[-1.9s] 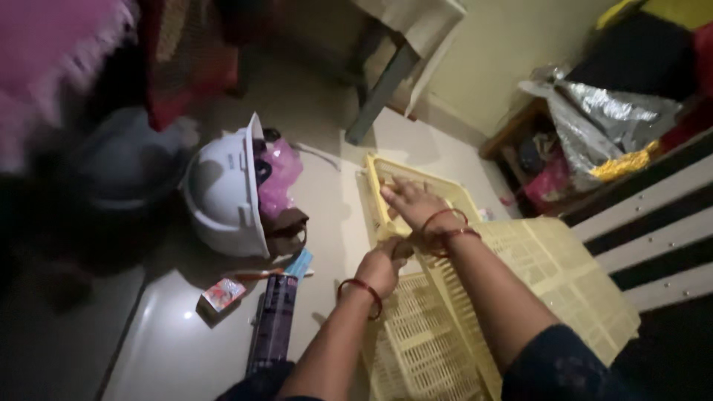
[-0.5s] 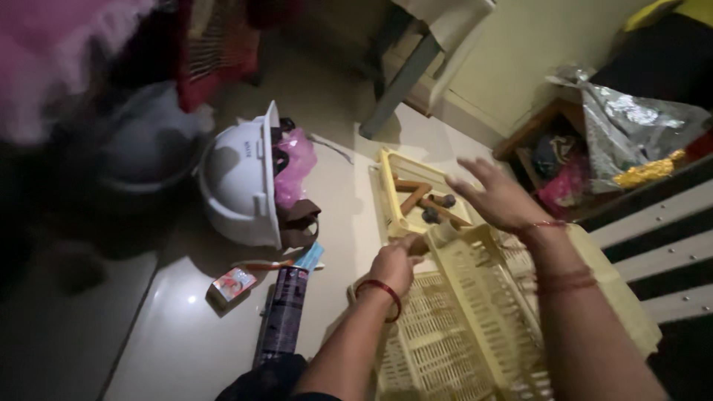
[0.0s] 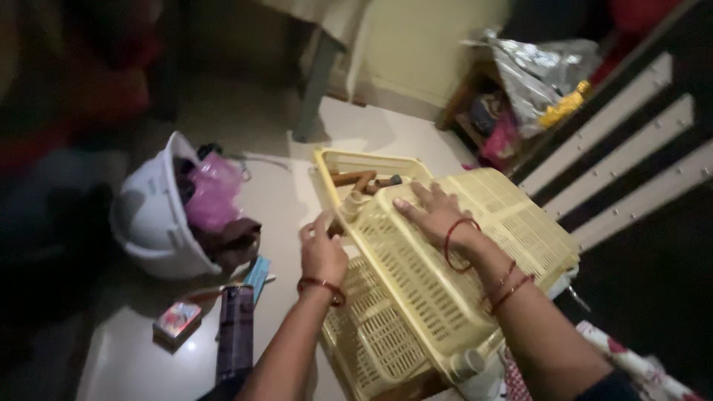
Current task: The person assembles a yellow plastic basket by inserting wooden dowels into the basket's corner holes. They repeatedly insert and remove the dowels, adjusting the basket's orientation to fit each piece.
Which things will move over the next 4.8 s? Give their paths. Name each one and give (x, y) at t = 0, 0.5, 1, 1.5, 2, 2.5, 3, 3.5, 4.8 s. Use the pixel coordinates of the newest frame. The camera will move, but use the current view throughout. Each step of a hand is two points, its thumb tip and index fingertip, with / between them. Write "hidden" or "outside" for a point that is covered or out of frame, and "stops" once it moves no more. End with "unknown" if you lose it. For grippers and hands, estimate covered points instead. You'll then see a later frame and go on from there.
yellow two-tier plastic basket rack: (446, 267) (462, 256) (446, 245) (430, 221) (431, 223) (427, 218) (425, 230) (426, 241) (421, 237)
left hand: (340, 235)/(329, 214) (487, 319)/(502, 278) (377, 228)/(385, 194) (500, 243)/(495, 219) (497, 243)/(493, 219) (497, 242)/(494, 217) (498, 256)/(495, 233) (463, 251)/(462, 218) (518, 265)/(489, 222)
right hand: (403, 201)/(417, 181) (516, 252)/(512, 236) (462, 264)/(475, 241) (575, 227)/(584, 213) (590, 222)/(613, 206) (570, 226)/(579, 223) (525, 257)/(521, 247) (486, 298)/(516, 296) (513, 217)/(535, 208)

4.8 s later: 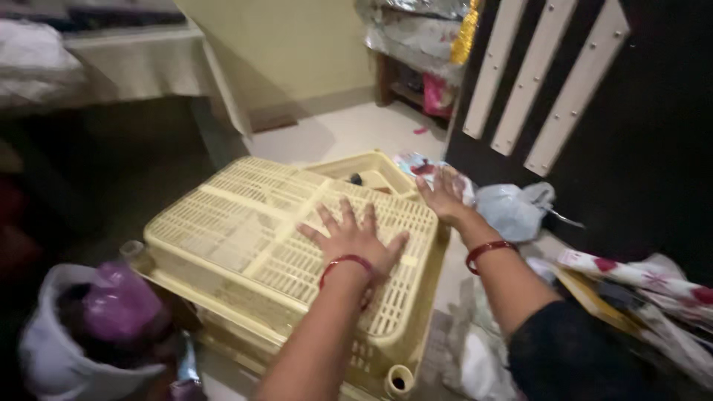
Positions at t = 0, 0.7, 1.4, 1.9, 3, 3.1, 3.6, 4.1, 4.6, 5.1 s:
yellow two-tier plastic basket rack: (290, 262) (308, 267) (283, 276) (274, 282) (299, 273) (297, 270) (301, 263) (296, 245) (298, 246) (299, 257)
left hand: (403, 237)/(365, 202) (425, 235)/(399, 201) (439, 252)/(413, 216) (438, 243)/(418, 205) (330, 261)/(279, 224) (329, 260)/(278, 224) (275, 237)/(202, 228) (298, 220)/(272, 198) (298, 220)/(265, 198) (284, 233)/(277, 211)
right hand: (418, 170)/(438, 148) (413, 207)/(409, 212) (396, 237)/(395, 235) (402, 232)/(404, 227) (360, 190)/(367, 171) (365, 195)/(373, 182) (420, 197)/(429, 215) (402, 172)/(404, 174) (424, 173)/(452, 152) (303, 218)/(316, 179)

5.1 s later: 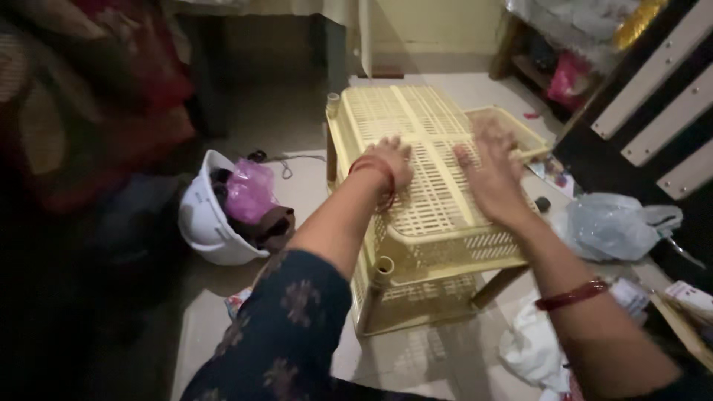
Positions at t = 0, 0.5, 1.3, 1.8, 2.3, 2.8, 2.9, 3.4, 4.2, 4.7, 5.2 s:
yellow two-tier plastic basket rack: (423, 189) (439, 187) (434, 186) (433, 179) (430, 195) (436, 177) (437, 179) (422, 171) (441, 152) (438, 151) (434, 143)
yellow plastic basket tray: (513, 131) (513, 131) (513, 131) (513, 131) (513, 131) (513, 131) (513, 131) (513, 131) (520, 137) (523, 160) (525, 225)
left hand: (422, 163)/(416, 142) (421, 172)/(421, 143) (407, 162)/(417, 149) (404, 167)/(419, 152) (395, 172)/(411, 159) (389, 159)/(370, 160) (388, 156)/(371, 159) (433, 167)/(411, 136) (439, 154)/(420, 125) (437, 154)/(417, 125) (433, 152)/(416, 117)
right hand: (463, 151)/(481, 121) (340, 200)/(378, 119) (360, 179)/(381, 110) (470, 159)/(494, 141) (475, 156)/(496, 147) (507, 163)/(499, 183) (511, 165)/(494, 184) (486, 171)/(471, 182) (467, 164)/(464, 158) (505, 199)/(510, 199) (565, 286)/(563, 288)

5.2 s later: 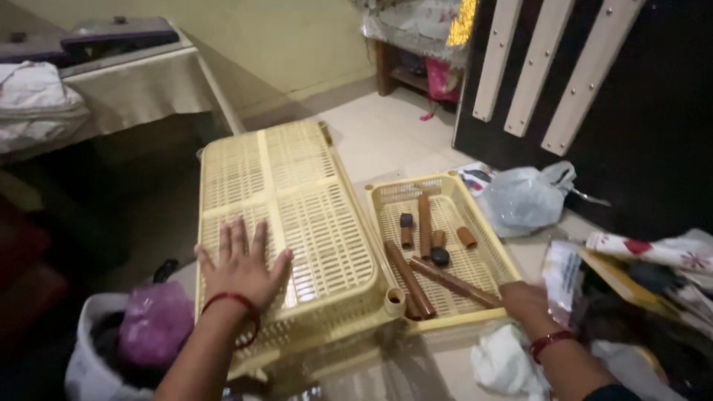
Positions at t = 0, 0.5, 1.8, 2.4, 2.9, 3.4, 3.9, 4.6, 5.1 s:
yellow two-tier plastic basket rack: (290, 239) (302, 254) (301, 269) (285, 289) (286, 285) (281, 275) (275, 262) (277, 269) (278, 270)
yellow plastic basket tray: (440, 251) (443, 277) stops
long brown dowel: (455, 283) (439, 291) (427, 222) (402, 221) (392, 240) (390, 255) (385, 253) (356, 289) (356, 289)
left hand: (289, 253)/(260, 220) (292, 258)/(269, 228) (297, 255)/(271, 227) (413, 282)/(394, 241) (400, 280)/(391, 235) (375, 321)/(375, 250) (363, 322)/(362, 238) stops
right hand: (502, 297)/(502, 298) (457, 307)/(456, 283) (437, 257)/(425, 225) (424, 211)/(388, 177) (391, 247)/(393, 197) (353, 210)/(363, 208) (360, 201)/(378, 214) (382, 244)/(415, 184) (407, 350)/(397, 363)

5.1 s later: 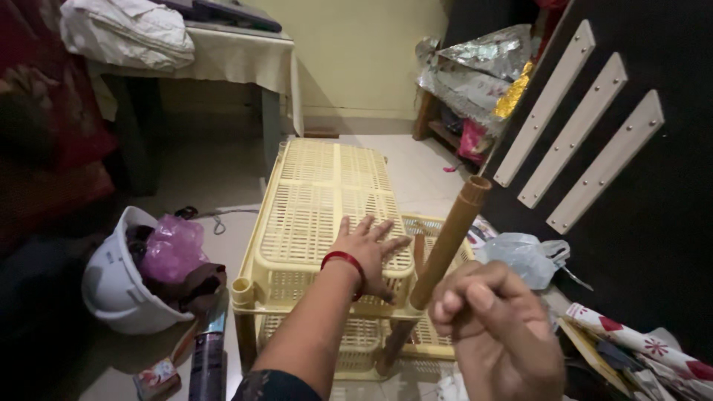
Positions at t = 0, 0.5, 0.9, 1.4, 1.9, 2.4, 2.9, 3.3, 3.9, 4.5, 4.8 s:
yellow two-tier plastic basket rack: (332, 234) (325, 230) (321, 232) (324, 229) (331, 237) (341, 236) (339, 234) (348, 228) (353, 233) (310, 237) (313, 233)
long brown dowel: hidden hidden hidden hidden hidden (411, 335) (412, 328) (549, 143) (352, 214) (276, 230) (214, 240)
left hand: (390, 303)/(407, 236) (388, 300)/(402, 231) (387, 298)/(401, 228) (386, 299)/(401, 229) (390, 303)/(403, 233) (392, 304)/(403, 237) (391, 297)/(399, 233) (417, 280)/(411, 225) (290, 278)/(280, 252) (322, 297)/(289, 247) (330, 294)/(288, 242)
right hand: (483, 289)/(470, 298) (430, 203)/(455, 169) (433, 192)/(448, 201) (432, 206)/(440, 216) (476, 212)/(449, 209) (427, 299)/(425, 306) (406, 313)/(411, 321) (523, 190)/(525, 189) (323, 264)/(335, 246) (294, 253)/(307, 229) (281, 187)/(296, 207)

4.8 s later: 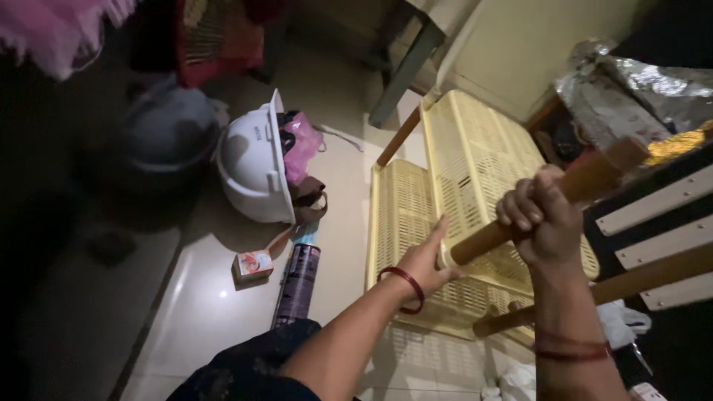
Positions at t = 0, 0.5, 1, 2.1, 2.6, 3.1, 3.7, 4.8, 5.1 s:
yellow two-tier plastic basket rack: (474, 212) (472, 212) (477, 208) (497, 204) (480, 187) (470, 184) (482, 201) (473, 208) (471, 205)
long brown dowel: (652, 275) (652, 275) (652, 275) (630, 251) (551, 214) (455, 153) (421, 120) stops
long brown dowel: (546, 203) (536, 201) (540, 202) (412, 42) stops
left hand: (465, 275)/(440, 208) (460, 273)/(438, 212) (457, 275)/(432, 207) (418, 206)/(393, 175) (507, 270)/(490, 211) (439, 206)/(429, 186) (422, 156)/(401, 97) (532, 223)/(521, 191) (527, 223)/(516, 191)
right hand: (550, 169)/(539, 193) (525, 167)/(527, 182) (561, 165)/(544, 190) (668, 229)/(677, 212) (565, 184)/(609, 172) (535, 198)/(556, 161) (555, 265)/(571, 236) (480, 341)/(480, 339) (501, 297)/(509, 291)

